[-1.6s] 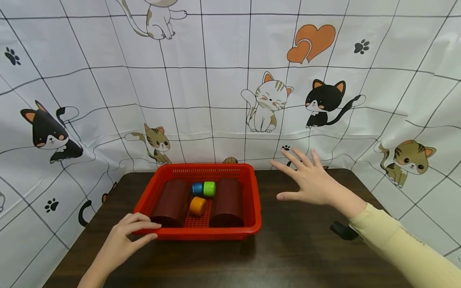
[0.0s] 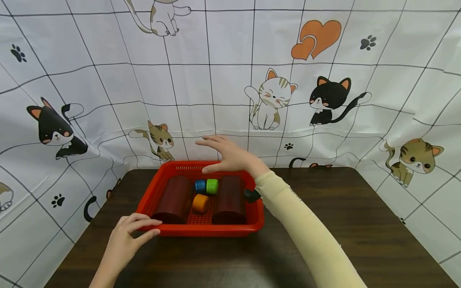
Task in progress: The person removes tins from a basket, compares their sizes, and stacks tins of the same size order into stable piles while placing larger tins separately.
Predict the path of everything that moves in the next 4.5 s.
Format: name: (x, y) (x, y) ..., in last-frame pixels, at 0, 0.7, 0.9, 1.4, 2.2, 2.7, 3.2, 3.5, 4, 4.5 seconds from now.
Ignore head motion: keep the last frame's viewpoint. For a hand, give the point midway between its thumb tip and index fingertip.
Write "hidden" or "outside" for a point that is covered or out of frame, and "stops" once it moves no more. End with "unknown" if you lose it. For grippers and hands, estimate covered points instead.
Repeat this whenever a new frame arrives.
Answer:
small blue tin: (200, 186) (200, 186) (200, 186) (200, 186) (200, 186) (200, 186) (199, 185) (200, 186) (200, 180) (199, 173)
right hand: (197, 156) (190, 162) (187, 165) (188, 176) (198, 184) (202, 185) (196, 185) (196, 186) (195, 179) (193, 173)

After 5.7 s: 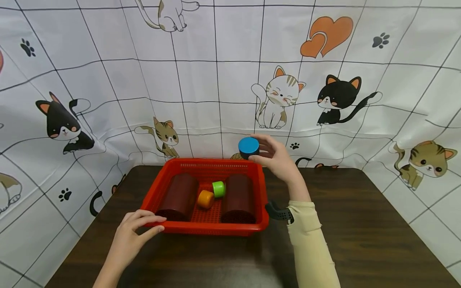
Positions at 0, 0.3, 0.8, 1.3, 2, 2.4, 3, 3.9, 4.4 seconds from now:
small blue tin: (249, 148) (269, 157) (278, 173) (277, 185) (277, 192) stops
right hand: (248, 147) (266, 155) (275, 170) (277, 184) (277, 190) (277, 190) (277, 189) (277, 189) (278, 185)

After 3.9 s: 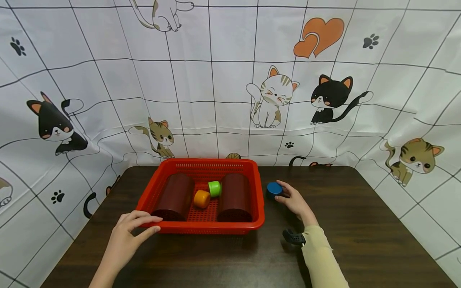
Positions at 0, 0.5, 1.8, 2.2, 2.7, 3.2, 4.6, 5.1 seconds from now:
right hand: (273, 188) (274, 184) (245, 151) (224, 148) (200, 158) (191, 168) (196, 198) (196, 201)

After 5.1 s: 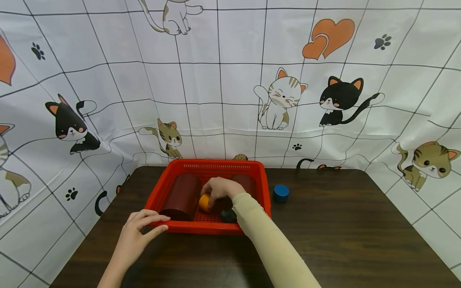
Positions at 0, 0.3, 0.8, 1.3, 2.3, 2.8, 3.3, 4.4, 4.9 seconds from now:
small orange tin: (206, 202) (205, 201) (205, 190) (205, 184) (221, 167) (239, 161) (267, 161) (282, 178) (283, 180)
right hand: (203, 201) (201, 198) (202, 189) (202, 183) (217, 167) (236, 159) (264, 159) (280, 176) (281, 179)

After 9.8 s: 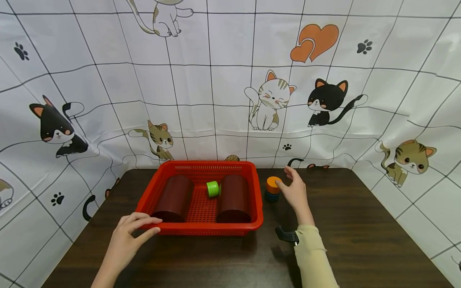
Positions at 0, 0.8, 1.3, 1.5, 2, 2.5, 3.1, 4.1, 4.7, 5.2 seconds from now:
right hand: (278, 172) (266, 157) (252, 150) (246, 148) (233, 148) (215, 153) (196, 161) (198, 184) (204, 188) (201, 192)

